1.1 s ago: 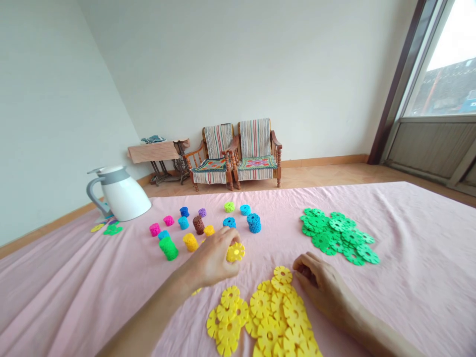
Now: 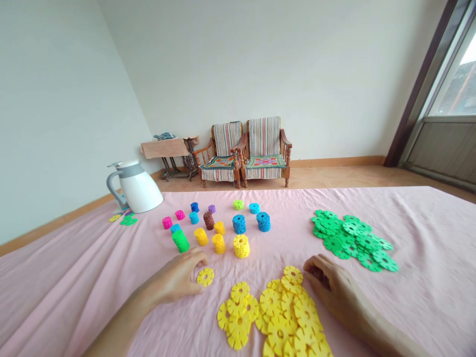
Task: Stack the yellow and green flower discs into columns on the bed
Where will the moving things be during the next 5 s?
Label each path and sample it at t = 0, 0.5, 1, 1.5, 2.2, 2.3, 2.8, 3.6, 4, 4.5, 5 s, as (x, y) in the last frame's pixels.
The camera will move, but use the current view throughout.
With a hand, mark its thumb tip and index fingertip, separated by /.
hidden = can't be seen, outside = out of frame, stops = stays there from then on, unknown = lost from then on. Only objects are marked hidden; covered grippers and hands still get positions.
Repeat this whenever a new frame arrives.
yellow flower disc: (205, 277) (207, 279) (208, 281) (211, 281) (239, 238) stops
left hand: (200, 284)/(206, 271) (200, 287)/(209, 276) (201, 288)/(209, 279) (204, 289)/(212, 278) (235, 249)/(239, 236) (236, 249)/(240, 238) (234, 248)/(240, 239) (222, 262)/(229, 263) (225, 262)/(233, 262) (228, 262)/(234, 261) (221, 280)/(224, 288)
right hand: (309, 275)/(307, 281) (310, 275)/(307, 280) (310, 274)/(308, 280) (310, 276)/(308, 280) (309, 274)/(308, 280) (309, 274)/(307, 280) (308, 273)/(307, 281) (286, 264)/(277, 261) (261, 245)/(249, 237) (258, 248)/(250, 248) (306, 275)/(276, 262)

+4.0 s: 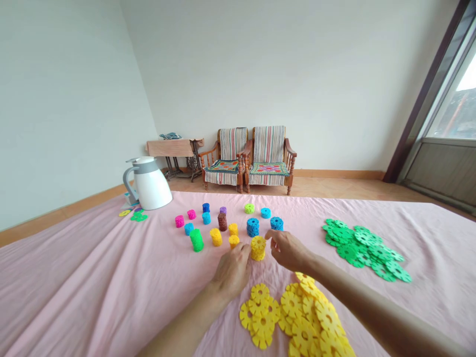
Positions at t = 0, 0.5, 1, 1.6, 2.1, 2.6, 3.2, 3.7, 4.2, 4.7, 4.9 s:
yellow flower disc: (304, 278) (304, 278) (304, 278) (303, 276) (287, 254) stops
yellow flower disc: hidden hidden hidden hidden (299, 285) (299, 285) (299, 265) (301, 258) (302, 258) (303, 262) (291, 249)
left hand: (242, 263)/(250, 262) (245, 263)/(251, 263) (240, 280)/(245, 287) (247, 276)/(253, 283) (234, 277)/(239, 285) stops
right hand: (278, 248)/(265, 240) (275, 251)/(266, 251) (325, 279)/(295, 265) (319, 285)/(298, 273) (293, 261)/(287, 251) (311, 290)/(294, 276) (304, 274)/(298, 264) (307, 267)/(300, 256) (304, 265)/(299, 257) (310, 270)/(299, 263) (293, 257)/(288, 246)

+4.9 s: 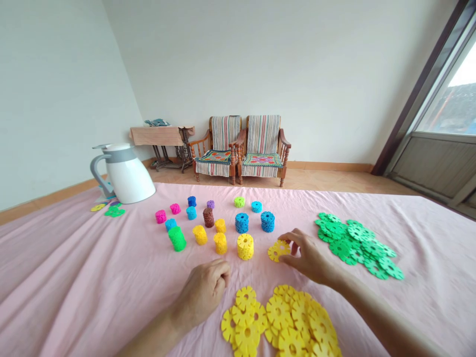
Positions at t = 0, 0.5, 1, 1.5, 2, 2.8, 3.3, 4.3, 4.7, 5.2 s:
yellow flower disc: hidden hidden hidden (282, 298) (276, 250) (275, 250) (275, 250) hidden hidden hidden
yellow flower disc: (245, 297) (245, 297) (245, 297) (245, 297) (245, 297) (245, 297) (248, 299) (277, 250) stops
left hand: (217, 280)/(223, 289) (216, 281)/(224, 289) (217, 281)/(224, 288) (217, 281)/(224, 288) (216, 282)/(223, 291) (216, 278)/(224, 288) (237, 308)/(266, 302) (272, 255)/(275, 256) (273, 263)/(279, 260) outside/(247, 290)
right hand: (284, 256)/(279, 244) (276, 261)/(273, 248) (302, 330)/(269, 302) (286, 299)/(278, 301) (280, 247)/(280, 247) (302, 260)/(299, 262) (318, 275)/(317, 280) (322, 274)/(318, 279) (322, 275)/(318, 280) (339, 342)/(310, 282)

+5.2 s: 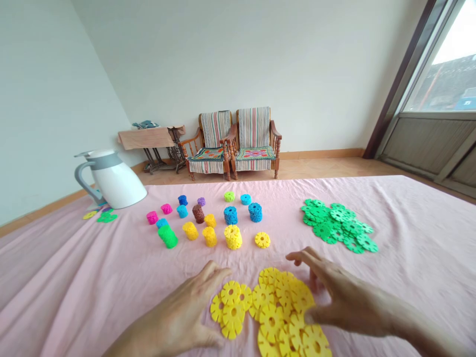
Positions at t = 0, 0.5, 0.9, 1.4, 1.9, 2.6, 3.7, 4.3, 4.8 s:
pile of yellow flower discs: (275, 308) (274, 310) (267, 286) stops
yellow flower disc: hidden hidden hidden (304, 300) (304, 300) (261, 237) (261, 238) hidden hidden
yellow flower disc: hidden hidden hidden hidden hidden hidden (286, 264) (261, 238) (261, 237)
left hand: (217, 350)/(233, 277) (252, 331)/(257, 288) (254, 314)/(251, 267) (230, 289)/(211, 294) (229, 287)/(211, 294) (226, 289)/(212, 295) stops
right hand: (313, 311)/(290, 263) (305, 339)/(276, 277) (294, 303)/(272, 259) (306, 314)/(295, 285) (319, 313)/(306, 298) (263, 241)/(261, 234) (292, 272)/(281, 259) (263, 242)/(259, 233) (262, 248)/(252, 230)

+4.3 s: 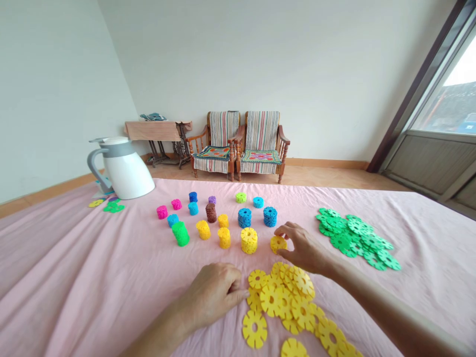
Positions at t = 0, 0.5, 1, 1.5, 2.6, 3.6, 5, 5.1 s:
yellow flower disc: hidden hidden hidden (302, 279) (279, 243) (279, 243) hidden hidden
right hand: (281, 248)/(276, 238) (279, 254)/(269, 234) (293, 257)/(284, 247) (314, 291)/(301, 277) (279, 248)/(275, 239) (309, 286)/(296, 269) (300, 292)/(292, 277) (301, 291)/(293, 276)

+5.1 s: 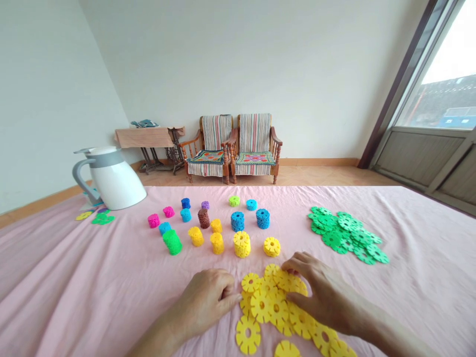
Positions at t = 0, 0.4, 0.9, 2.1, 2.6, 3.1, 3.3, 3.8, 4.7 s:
yellow flower disc: (293, 283) (277, 243) (271, 243) (272, 243) hidden hidden hidden hidden hidden
yellow flower disc: hidden hidden hidden (293, 283) (272, 243) (272, 243) (272, 243) (272, 243) hidden
yellow flower disc: hidden hidden hidden hidden hidden hidden hidden (287, 278) (271, 244)
right hand: (294, 292)/(285, 278) (278, 250)/(274, 240) (278, 249)/(275, 240) (292, 284)/(278, 269) (277, 249)/(269, 240) (289, 266)/(275, 262) (293, 279)/(261, 277) (290, 282)/(269, 265) (283, 260)/(273, 255)

